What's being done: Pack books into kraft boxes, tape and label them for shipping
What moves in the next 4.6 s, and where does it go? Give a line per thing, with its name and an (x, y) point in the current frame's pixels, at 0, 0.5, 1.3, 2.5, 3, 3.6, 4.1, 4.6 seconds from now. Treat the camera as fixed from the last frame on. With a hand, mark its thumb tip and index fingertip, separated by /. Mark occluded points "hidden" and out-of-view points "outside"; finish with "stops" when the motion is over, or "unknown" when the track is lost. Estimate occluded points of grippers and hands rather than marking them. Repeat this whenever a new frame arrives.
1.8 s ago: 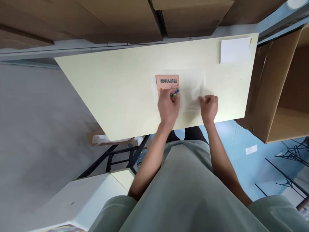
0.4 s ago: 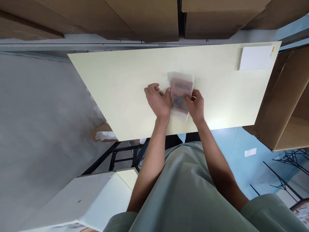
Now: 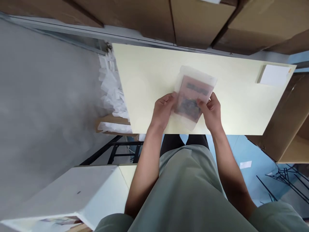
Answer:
small pink picture book: (193, 99) (141, 89) (139, 74) stops
translucent white wrapping sheet: (193, 97) (144, 88) (141, 72) (154, 73) stops
left hand: (175, 92)/(178, 97) (123, 91)/(129, 90) (127, 84)/(137, 78) outside outside outside outside outside
right hand: (196, 98)/(199, 96) (146, 86)/(152, 83) (146, 74)/(150, 65) outside (120, 231)/outside outside outside outside

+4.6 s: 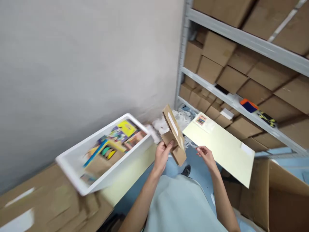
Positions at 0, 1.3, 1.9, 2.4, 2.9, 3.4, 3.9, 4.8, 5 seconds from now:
small kraft cardboard box: (174, 135) (228, 131) (227, 131) (228, 136) (228, 139) (228, 140) (226, 140) (221, 144) (222, 142)
left hand: (173, 141)/(173, 139) (226, 124)/(225, 127) (223, 129)/(217, 122) (223, 134)/(219, 129) (222, 134)/(224, 132) (224, 134)/(225, 129) (225, 132)/(225, 133) (222, 134)/(223, 135) (224, 128)/(226, 129)
right hand: (197, 148)/(197, 150) (230, 142)/(232, 143) (236, 131)/(234, 133) (242, 141)/(238, 142) (238, 143)/(238, 143) (239, 146)/(238, 143) (241, 145)/(238, 142) (238, 147)/(235, 143) (241, 134)/(238, 130)

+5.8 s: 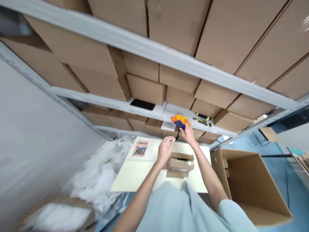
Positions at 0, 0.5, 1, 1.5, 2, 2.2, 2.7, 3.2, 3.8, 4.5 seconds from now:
orange and blue tape dispenser: (181, 122) (183, 155) (183, 162) (192, 167) (196, 173) (196, 171) (187, 159) (186, 161) stops
left hand: (173, 139)/(176, 139) (177, 162)/(176, 159) (181, 153)/(181, 149) (193, 158)/(192, 160) (195, 162)/(194, 164) (184, 160)/(181, 163) (171, 157)/(170, 158) (170, 160)/(170, 161) (184, 168)/(177, 152) (185, 169)/(179, 153)
right hand: (181, 128)/(182, 125) (179, 159)/(179, 154) (179, 172)/(182, 167) (192, 177)/(193, 172) (201, 181)/(201, 178) (201, 176)/(202, 174) (190, 160)/(191, 160) (187, 161)/(186, 161) (189, 162)/(188, 162) (188, 162)/(191, 162)

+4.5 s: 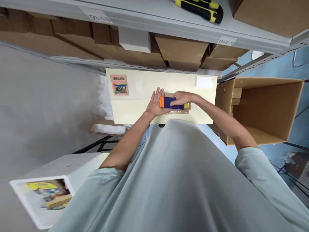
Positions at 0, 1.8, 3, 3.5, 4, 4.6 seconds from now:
small kraft cardboard box: (175, 104) (173, 103) (160, 107) (165, 105) (166, 104) (169, 96)
orange and blue tape dispenser: (174, 102) (202, 104) outside outside stops
left hand: (173, 109)/(164, 90) (169, 113)/(163, 92) (144, 92)/(126, 70) (160, 103)/(153, 102) unknown
right hand: (171, 105)/(176, 105) (196, 109)/(196, 105) (136, 15)/outside (170, 102)/(180, 96) (178, 100)/(183, 98) (182, 107)/(182, 108)

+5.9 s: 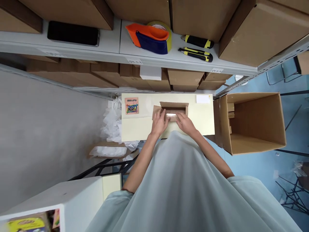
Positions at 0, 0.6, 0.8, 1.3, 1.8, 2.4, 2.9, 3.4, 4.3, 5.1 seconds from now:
small pink picture book: (132, 106) (132, 106) (132, 106) (132, 106) (132, 106) (132, 106) (132, 106) (139, 107) (138, 109) (178, 116)
translucent white wrapping sheet: (141, 106) (141, 106) (141, 106) (141, 106) (141, 106) (140, 107) (134, 105) (136, 107) (134, 108) (177, 116)
small kraft cardboard box: (172, 112) (175, 115) (174, 115) (175, 115) (176, 118) stops
left hand: (167, 118)/(166, 111) (169, 127)/(168, 122) (168, 125)/(169, 124) (167, 124)/(168, 124) (136, 116)/(136, 112) (123, 109)/(122, 109) (122, 109)/(123, 110) (130, 108)/(131, 110) (127, 109)/(131, 111) (172, 111)/(175, 112)
right hand: (177, 120)/(174, 114) (187, 112)/(183, 105) (186, 111)/(182, 108) (187, 109)/(182, 108) (152, 112)/(153, 107) (149, 106)/(150, 107) (131, 104)/(135, 105) (127, 113)/(126, 116) (131, 111)/(135, 113) (183, 113)/(184, 112)

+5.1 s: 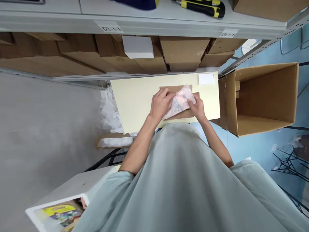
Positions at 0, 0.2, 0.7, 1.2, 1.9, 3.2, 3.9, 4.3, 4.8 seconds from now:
small kraft cardboard box: (178, 105) (178, 105) (178, 105) (178, 105) (177, 101) (157, 95) (132, 97) (122, 107) (122, 107)
orange and blue tape dispenser: (138, 3) (138, 3) (138, 3) (138, 3) (138, 3) (138, 3) (138, 3) outside (127, 33)
left hand: (173, 96)/(176, 97) (181, 103)/(182, 100) (174, 106)/(181, 98) (177, 105)/(177, 99) (172, 116)/(171, 104) (145, 98)/(148, 95) (130, 91)/(135, 87) outside (93, 72)/(99, 66)
right hand: (186, 98)/(187, 97) (188, 97)/(188, 97) (187, 101)/(187, 99) (199, 102)/(199, 99) (189, 113)/(185, 109) (175, 93)/(175, 94) (159, 80)/(156, 80) outside (99, 38)/(118, 38)

